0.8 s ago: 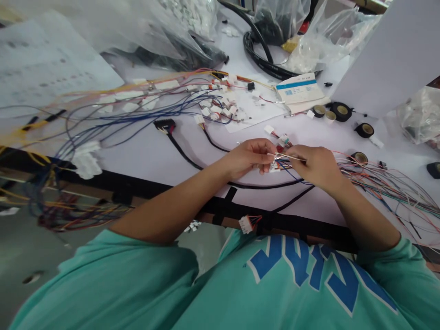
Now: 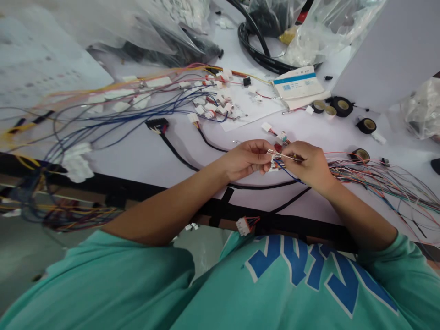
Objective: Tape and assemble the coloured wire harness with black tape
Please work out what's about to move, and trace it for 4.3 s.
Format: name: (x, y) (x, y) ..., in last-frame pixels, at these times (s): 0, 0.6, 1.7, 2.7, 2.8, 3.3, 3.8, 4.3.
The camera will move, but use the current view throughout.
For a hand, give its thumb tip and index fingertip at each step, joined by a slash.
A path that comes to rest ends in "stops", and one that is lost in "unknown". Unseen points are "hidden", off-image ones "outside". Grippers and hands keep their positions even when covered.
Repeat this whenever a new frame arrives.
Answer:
left hand: (278, 161)/(274, 155) (280, 161)/(274, 155) (280, 161)/(275, 155) (279, 160)/(275, 155) (281, 160)/(275, 155) (282, 160)/(277, 156) (285, 159)/(278, 152) (274, 144)/(267, 139)
right hand: (284, 158)/(282, 164) (283, 159)/(282, 168) (289, 150)/(285, 155) (288, 158)/(291, 165) (288, 158)/(291, 165) (284, 157)/(286, 163) (271, 161)/(277, 151) (301, 165)/(298, 168)

